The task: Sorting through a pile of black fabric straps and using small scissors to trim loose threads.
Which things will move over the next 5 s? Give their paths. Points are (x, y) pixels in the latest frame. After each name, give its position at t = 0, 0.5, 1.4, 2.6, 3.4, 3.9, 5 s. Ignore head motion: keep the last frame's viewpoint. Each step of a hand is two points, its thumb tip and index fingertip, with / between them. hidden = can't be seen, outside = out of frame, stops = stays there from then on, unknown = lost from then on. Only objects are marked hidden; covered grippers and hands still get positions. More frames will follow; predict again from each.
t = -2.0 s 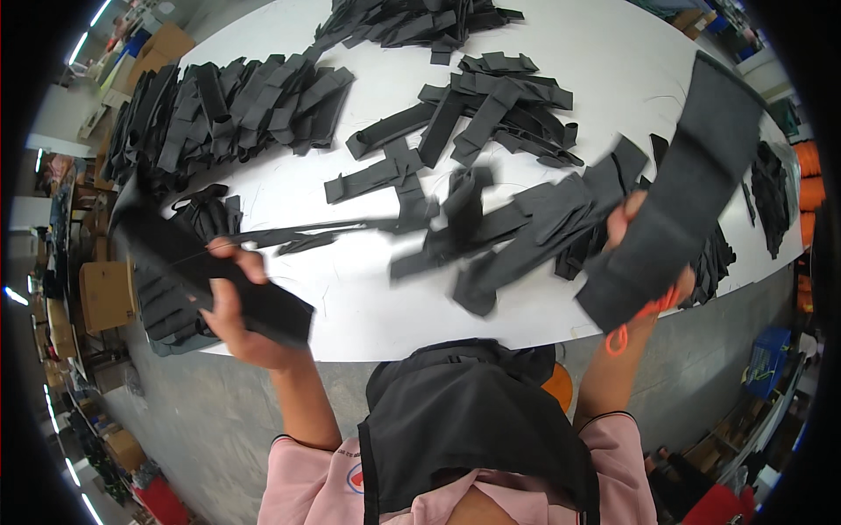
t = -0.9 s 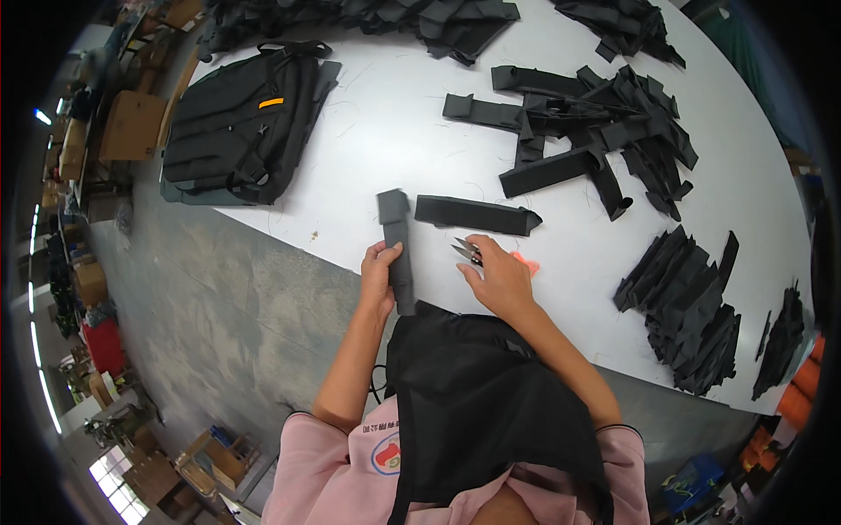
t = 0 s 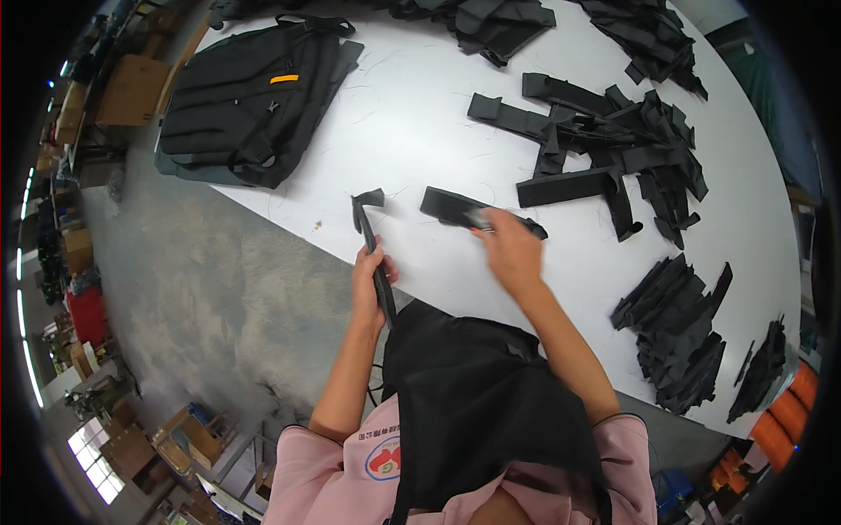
small thread snips with orange cord: (481, 222) (523, 261) (508, 249) (591, 273) (511, 281) (524, 287) (500, 222)
bunch of black fabric straps: (374, 256) (378, 228) (428, 258) (515, 255) (488, 312) (485, 321) (427, 242)
black fabric strap: (476, 213) (474, 231) (434, 263) hidden hidden hidden hidden
black fabric strap: (568, 186) (568, 186) (568, 186) (524, 267) hidden hidden hidden
black fabric strap: (620, 206) (620, 206) (620, 206) (620, 206) (620, 206) (620, 206) (504, 243)
left hand: (378, 249)/(381, 239) (397, 228)/(389, 212) (442, 271)/(430, 252) (499, 258)/(523, 243) (467, 323)/(497, 300) (449, 328)/(480, 294) (440, 246)/(447, 236)
right hand: (478, 230)/(488, 211) (522, 262)/(525, 258) (512, 259)/(519, 242) (579, 273)/(589, 262) (523, 296)/(521, 280) (520, 299)/(520, 283) (500, 236)/(509, 220)

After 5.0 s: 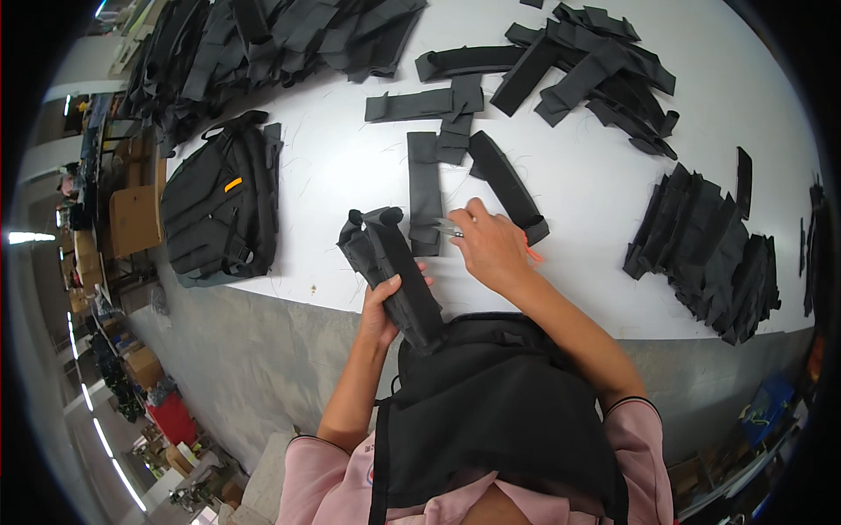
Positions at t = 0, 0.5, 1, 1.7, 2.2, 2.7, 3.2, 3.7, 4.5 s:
small thread snips with orange cord: (448, 228) (415, 232) (441, 221) (424, 256) (425, 236) (399, 234) (431, 232) (496, 234) (470, 193)
bunch of black fabric straps: (390, 276) (384, 280) (359, 265) (397, 249) (369, 260) (369, 264) (332, 266) (343, 197) (373, 199)
black fabric strap: (401, 273) (377, 268) (348, 242) hidden hidden hidden hidden hidden hidden
black fabric strap: (424, 190) (424, 190) (424, 190) (407, 245) (373, 256) (372, 260) (335, 261) hidden hidden
black fabric strap: (506, 184) (506, 184) (506, 184) (506, 184) (506, 184) (506, 184) (428, 221) (448, 232) (438, 183)
left hand: (399, 277)/(412, 261) (392, 284)/(402, 265) (375, 275)/(377, 253) (400, 257)/(415, 242) (380, 264)/(387, 252) (383, 271)/(387, 255) (345, 278)/(350, 253) (374, 220)/(360, 199) (392, 224)/(387, 200)
right hand: (456, 241)/(456, 223) (431, 245)/(425, 234) (437, 234)/(444, 215) (414, 274)/(425, 272) (433, 246)/(435, 228) (412, 244)/(409, 233) (434, 246)/(437, 232) (503, 244)/(495, 231) (470, 206)/(475, 185)

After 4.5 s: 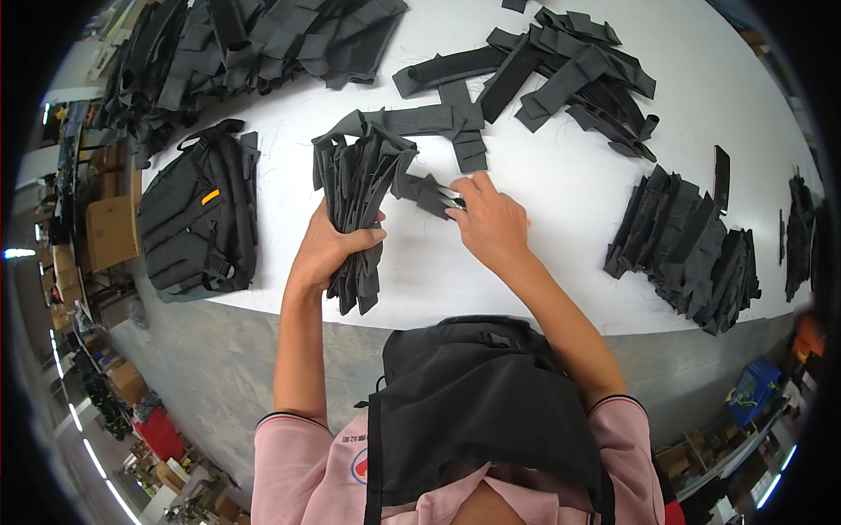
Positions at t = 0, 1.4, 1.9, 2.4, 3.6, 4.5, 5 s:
small thread snips with orange cord: (453, 201) (518, 267) (553, 267) (601, 330) hidden hidden hidden
bunch of black fabric straps: (357, 210) (447, 238) (456, 238) (726, 272) (694, 243) hidden hidden
tangle of linked black fabric straps: (565, 76) (565, 76) (565, 76) (565, 76) (549, 85) (566, 154) (637, 97)
left hand: (378, 236)/(371, 211) (432, 253)/(455, 224) (457, 260)/(462, 232) (699, 260)/(744, 274) (461, 120)/(444, 80) (293, 223)/(199, 109) unknown
right hand: (454, 214)/(459, 193) (507, 275)/(501, 280) (546, 264)/(531, 265) (598, 321)/(586, 314) (505, 100)/(525, 94) unknown

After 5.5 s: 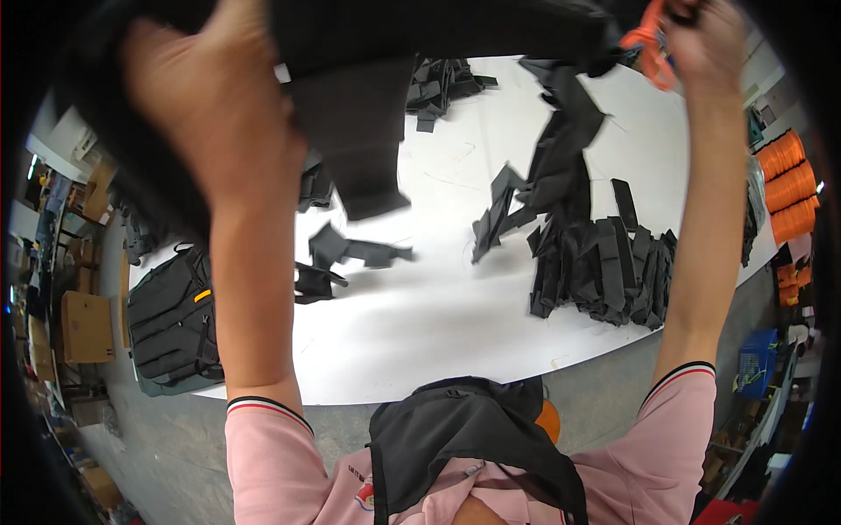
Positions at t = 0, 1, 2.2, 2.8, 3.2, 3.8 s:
small thread snips with orange cord: hidden (403, 332) (373, 361) (391, 343) (346, 336) (344, 340)
tangle of linked black fabric straps: (381, 92) (458, 184) stops
black fabric strap: hidden (349, 323) (341, 392) (326, 344) (311, 362) (311, 370)
black fabric strap: hidden (354, 234) (374, 247) stops
left hand: outside (347, 324)/(363, 318) (336, 376)/(348, 380) (329, 331)/(332, 326) (313, 350)/(318, 345) (312, 358)/(317, 354)

